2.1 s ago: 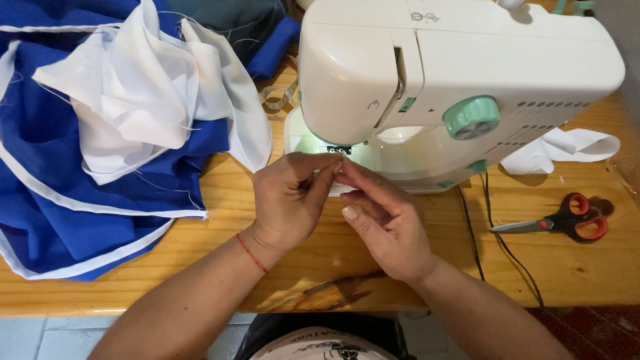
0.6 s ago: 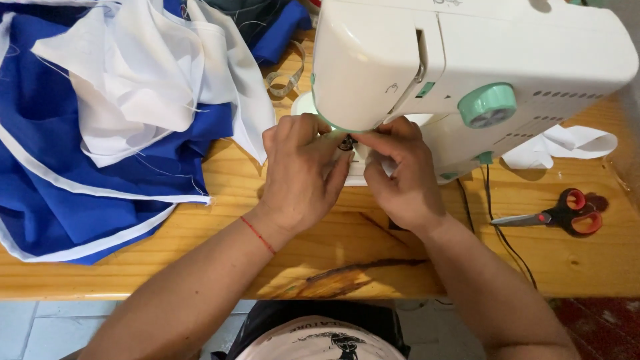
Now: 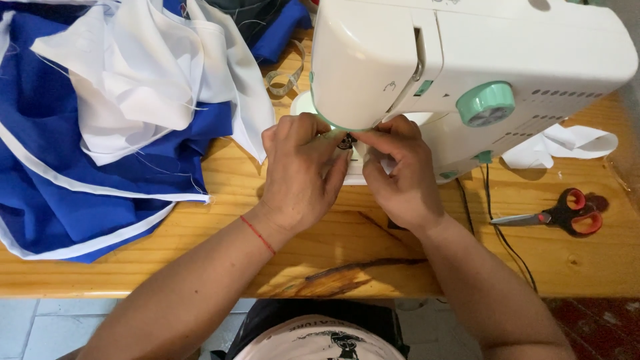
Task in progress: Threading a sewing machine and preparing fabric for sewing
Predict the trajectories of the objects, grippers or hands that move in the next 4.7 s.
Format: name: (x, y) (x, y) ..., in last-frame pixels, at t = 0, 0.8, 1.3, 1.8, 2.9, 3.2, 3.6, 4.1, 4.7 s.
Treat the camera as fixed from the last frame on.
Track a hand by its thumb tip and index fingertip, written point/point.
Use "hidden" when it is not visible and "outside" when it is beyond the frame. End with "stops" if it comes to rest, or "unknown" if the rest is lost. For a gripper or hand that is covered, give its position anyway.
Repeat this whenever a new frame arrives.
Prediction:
left hand: (344, 152)/(343, 141) (342, 151)/(340, 144) (345, 152)/(339, 146) (304, 126)/(294, 142) (315, 113)/(313, 116) (240, 64)/(242, 71) (213, 57)/(210, 61) (299, 85)/(303, 95) (323, 61)/(312, 66)
right hand: (372, 159)/(350, 126) (371, 158)/(348, 125) (377, 150)/(360, 126) (382, 143)/(367, 133) (378, 142)/(370, 134) (376, 141)/(370, 142) (376, 141)/(365, 138) (383, 149)/(378, 131) (401, 209)/(381, 183)

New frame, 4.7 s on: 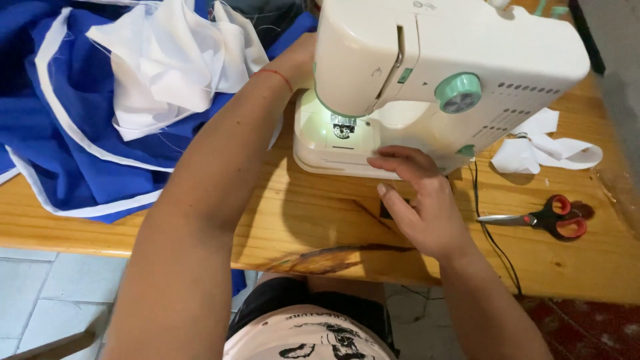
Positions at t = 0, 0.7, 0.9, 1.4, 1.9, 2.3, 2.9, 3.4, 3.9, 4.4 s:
white fabric piece: (172, 62) (187, 60) (167, 175) (194, 215) (264, 221) outside (307, 334) (358, 312) (252, 224) (240, 217)
dark square bobbin cover: (386, 210) (386, 210) (386, 210) (386, 210) (386, 210) (386, 210) (386, 210) (412, 204) (436, 199) (459, 194)
left hand: (328, 62)/(318, 66) (126, 87)/(142, 86) (130, 259)/(181, 236) (183, 258)/(157, 197) (72, 211)/(77, 193) (228, 167)/(214, 95) (298, 306)/(311, 298) (325, 289)/(321, 303) (242, 137)/(222, 141) (258, 134)/(262, 112)
right hand: (386, 183)/(369, 159) (254, 188)/(233, 149) (261, 185)/(248, 133) (251, 232)/(202, 179) (401, 187)/(402, 202) outside (349, 300)/(333, 259) (417, 228)/(403, 207) (463, 216)/(464, 198) (449, 219)/(456, 187)

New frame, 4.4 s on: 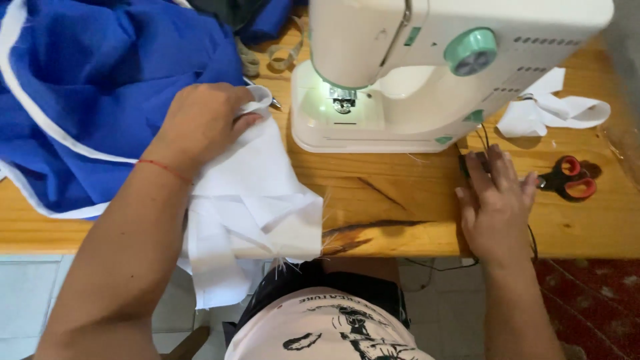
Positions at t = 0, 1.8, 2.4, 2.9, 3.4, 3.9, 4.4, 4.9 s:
white fabric piece: (250, 205) hidden (140, 17) stops
long white fabric strip: (548, 108) (566, 103) (359, 172) (348, 152) (327, 162) (335, 150) (335, 153) (343, 156)
dark square bobbin cover: (470, 164) (484, 153) (484, 153) (484, 153) hidden hidden hidden hidden
right hand: (462, 190)/(469, 157) (603, 96)/(589, 93) (402, 182)/(399, 172) (371, 149)/(372, 139) (345, 180)/(335, 175) (397, 96)/(384, 93) (390, 99)/(387, 110) (380, 87)/(369, 105)

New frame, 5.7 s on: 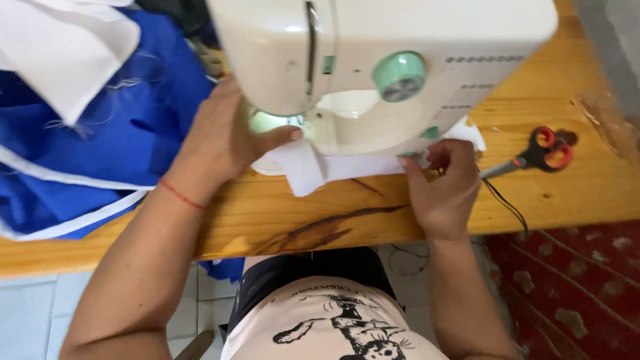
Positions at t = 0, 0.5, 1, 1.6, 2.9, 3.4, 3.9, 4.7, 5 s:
long white fabric strip: (310, 165) (296, 164) (297, 168) (289, 172) (303, 158) (244, 124) (243, 178) (250, 218) (191, 111)
left hand: (298, 135)/(281, 78) (300, 134)/(279, 73) (303, 135)/(276, 60) (296, 135)/(285, 68) (265, 79)/(263, 85) (160, 42)/(169, 38) (235, 150)/(219, 148) (197, 148)/(206, 142) (186, 22)/(203, 21)
right hand: (404, 158)/(433, 157) (404, 174)/(429, 154) (369, 207)/(412, 160) (440, 170)/(454, 146) (358, 93)/(354, 83) (285, 172)/(268, 155) (286, 184)/(270, 175) (256, 144)/(259, 140) (266, 126)/(268, 120)

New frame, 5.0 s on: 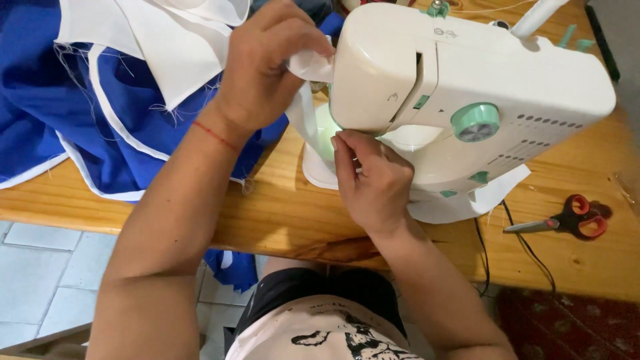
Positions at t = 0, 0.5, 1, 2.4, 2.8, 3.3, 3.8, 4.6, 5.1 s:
long white fabric strip: (305, 115) (299, 144) (303, 228) (566, 209) (580, 142) stops
dark square bobbin cover: (491, 190) (491, 190) (491, 190) (491, 190) (491, 190) (492, 241) (444, 215) (342, 160) (346, 149)
left hand: (306, 49)/(322, 51) (278, 91)/(293, 71) outside (487, 242)/(546, 210) (364, 185)/(358, 162) (331, 139)/(333, 130) (311, 99)/(310, 93) (332, 97)/(331, 97) (327, 79)/(335, 79)
right hand: (339, 141)/(342, 136) (339, 141)/(339, 137) (306, 138)/(289, 141) (579, 176)/(576, 167) (517, 194)/(516, 190) (498, 260)/(492, 239) (569, 266)/(579, 264) (338, 166)/(335, 166) (343, 163)/(375, 132)

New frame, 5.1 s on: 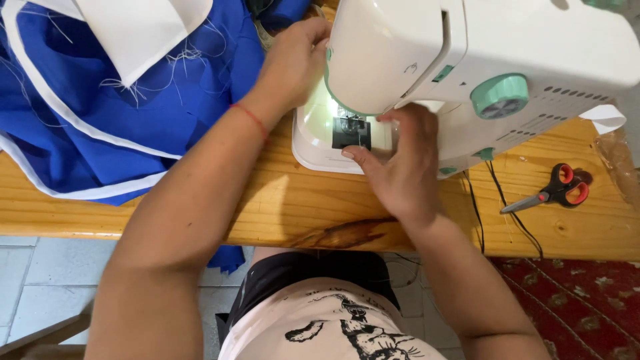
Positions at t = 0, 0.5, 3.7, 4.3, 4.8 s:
white fabric piece: (135, 30) (135, 30) (135, 30) outside outside
dark square bobbin cover: (351, 134) (353, 129) (341, 171) stops
left hand: (321, 50)/(331, 49) (324, 87)/(336, 86) (211, 352)/(245, 320) (129, 52)/(135, 57) (97, 61)/(108, 28)
right hand: (346, 148)/(383, 113) (342, 142)/(376, 105) (347, 311)/(324, 293) (267, 180)/(256, 162) (243, 187)/(241, 164)

